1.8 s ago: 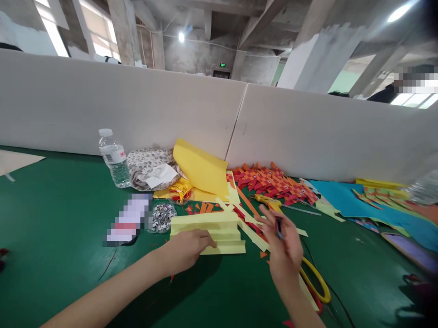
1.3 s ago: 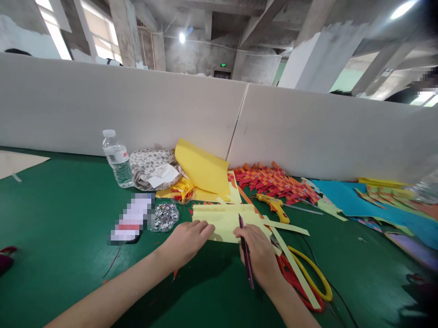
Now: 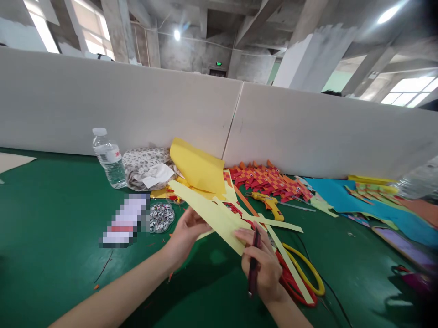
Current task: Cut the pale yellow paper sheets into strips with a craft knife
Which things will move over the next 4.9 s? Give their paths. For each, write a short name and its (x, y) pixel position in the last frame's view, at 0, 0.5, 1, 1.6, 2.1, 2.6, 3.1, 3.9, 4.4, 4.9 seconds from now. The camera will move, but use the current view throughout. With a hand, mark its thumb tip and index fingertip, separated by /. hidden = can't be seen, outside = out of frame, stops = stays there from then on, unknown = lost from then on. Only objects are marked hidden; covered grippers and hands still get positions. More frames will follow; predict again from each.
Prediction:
pleated pale yellow paper sheet: (214, 216) (212, 224) (221, 219) (219, 237) (217, 234) stops
maroon pen-style craft knife: (254, 261) (277, 238) (274, 233) (240, 262) (239, 251) (240, 240) (220, 246) (216, 242) (220, 241) (237, 239)
left hand: (219, 230)/(214, 210) (202, 228)/(197, 221) (196, 237)/(194, 246) (194, 255)/(191, 262) (189, 250)/(178, 243) (188, 252)/(177, 247) (188, 251)/(177, 248) (188, 252)/(177, 249) (188, 251)/(177, 250) (188, 252)/(175, 252)
right hand: (251, 252)/(248, 260) (268, 219)/(268, 219) (259, 224)/(274, 218) (233, 253)/(208, 261) (224, 245)/(220, 254) (220, 245)/(227, 253) (205, 245)/(211, 253) (203, 242)/(210, 252) (207, 242)/(213, 251) (225, 241)/(231, 248)

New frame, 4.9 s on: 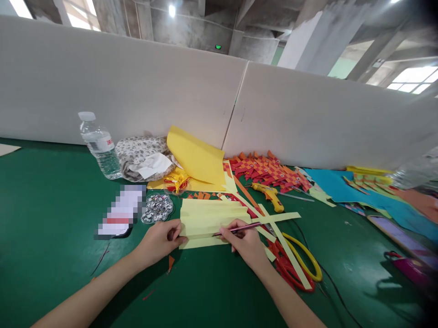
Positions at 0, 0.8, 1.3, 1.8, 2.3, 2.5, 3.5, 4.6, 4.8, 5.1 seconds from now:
maroon pen-style craft knife: (238, 229) (218, 232) (219, 233) (217, 238) (211, 237) (209, 236) (232, 232) (212, 233) stops
left hand: (188, 242)/(174, 243) (187, 242)/(177, 243) (183, 243)/(176, 241) (182, 244)/(176, 241) stops
right hand: (225, 231)/(232, 238) (202, 233)/(210, 240) (204, 234)/(212, 242) (208, 237)/(212, 245) (204, 235)/(210, 245) (203, 235)/(208, 246) (226, 232)/(231, 241) (206, 232)/(210, 240) (209, 230)/(213, 239) (210, 232)/(213, 241)

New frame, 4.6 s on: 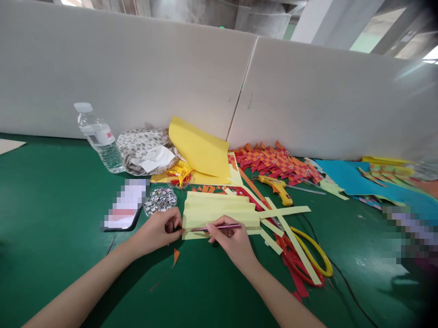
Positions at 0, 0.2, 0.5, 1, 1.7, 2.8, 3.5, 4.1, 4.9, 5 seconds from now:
maroon pen-style craft knife: (218, 228) (219, 228) (221, 228) (222, 228) (226, 228) (237, 226) (239, 225) (237, 224) (218, 225) (224, 225)
right hand: (211, 227)/(215, 234) (214, 225)/(218, 233) (215, 227)/(218, 236) (216, 228)/(220, 236) (221, 228)/(224, 235) (232, 226)/(236, 233) (233, 224)/(238, 232) (232, 225)/(238, 232) (213, 226)/(218, 233) (219, 225)/(223, 232)

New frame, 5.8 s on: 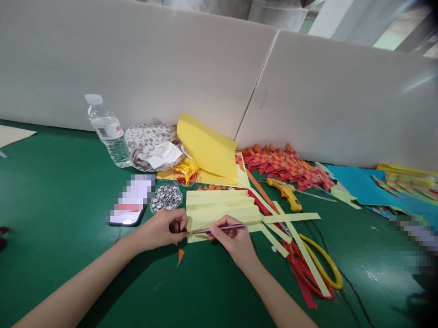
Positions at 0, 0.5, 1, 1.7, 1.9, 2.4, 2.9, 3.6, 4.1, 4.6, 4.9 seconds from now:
maroon pen-style craft knife: (220, 229) (218, 229) (223, 226) (218, 226) (219, 226) (234, 223) (253, 225) (253, 234) (242, 229) (246, 230) (256, 230)
left hand: (190, 238)/(184, 234) (187, 239)/(185, 234) (187, 239)/(183, 235) (187, 239)/(182, 234) (186, 239)/(181, 235) (187, 238)/(179, 234) (185, 239)/(184, 235) (213, 234)/(220, 228) (207, 236)/(211, 234) stops
right hand: (214, 230)/(219, 236) (212, 230)/(216, 236) (217, 228)/(222, 234) (211, 229)/(214, 234) (212, 228)/(216, 233) (229, 224)/(233, 229) (251, 224)/(255, 231) (251, 231)/(255, 239) (239, 230)/(242, 235) (242, 230)/(245, 236) (252, 230)/(254, 235)

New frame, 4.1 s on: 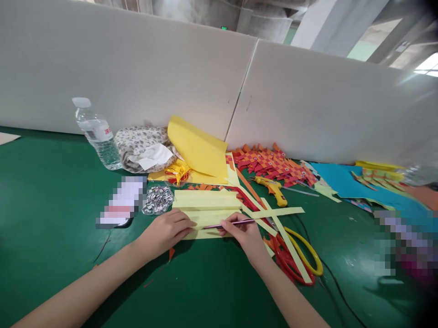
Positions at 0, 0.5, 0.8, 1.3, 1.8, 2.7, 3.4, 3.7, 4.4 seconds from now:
maroon pen-style craft knife: (229, 224) (233, 225) (243, 224) (226, 225) (246, 224) (232, 223) (259, 222) (269, 224) (258, 228)
left hand: (196, 232)/(201, 231) (196, 231)/(200, 232) (196, 232)/(201, 231) (195, 231)/(200, 231) (196, 232)/(200, 232) (195, 232)/(200, 232) (191, 232)/(195, 233) (206, 235)/(210, 231) (211, 233)/(218, 232)
right hand: (226, 224)/(230, 230) (229, 225)/(233, 231) (238, 224)/(242, 229) (222, 225)/(226, 230) (243, 224)/(247, 229) (226, 225)/(231, 229) (255, 222)/(257, 227) (264, 222)/(265, 227) (254, 226)/(256, 232)

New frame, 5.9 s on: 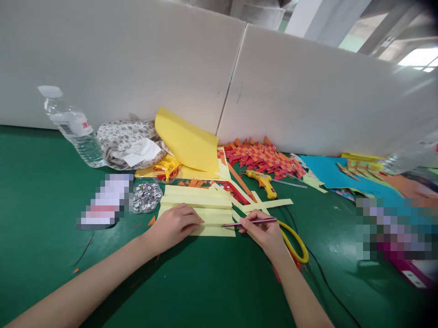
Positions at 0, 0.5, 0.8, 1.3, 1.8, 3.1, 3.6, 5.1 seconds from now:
maroon pen-style craft knife: (250, 222) (258, 221) (263, 221) (267, 221) (205, 267) (247, 224) (269, 223) (252, 220)
left hand: (201, 227)/(208, 228) (202, 228)/(208, 229) (202, 228)/(208, 229) (201, 228)/(208, 229) (197, 230)/(207, 224) (180, 233)/(186, 232) (179, 234)/(185, 232) (168, 240)/(178, 234)
right hand: (245, 223)/(250, 229) (253, 221)/(257, 227) (257, 219)/(263, 227) (261, 218)/(267, 227) (197, 259)/(196, 272) (241, 222)/(246, 231) (264, 221)/(268, 229) (244, 220)/(249, 228)

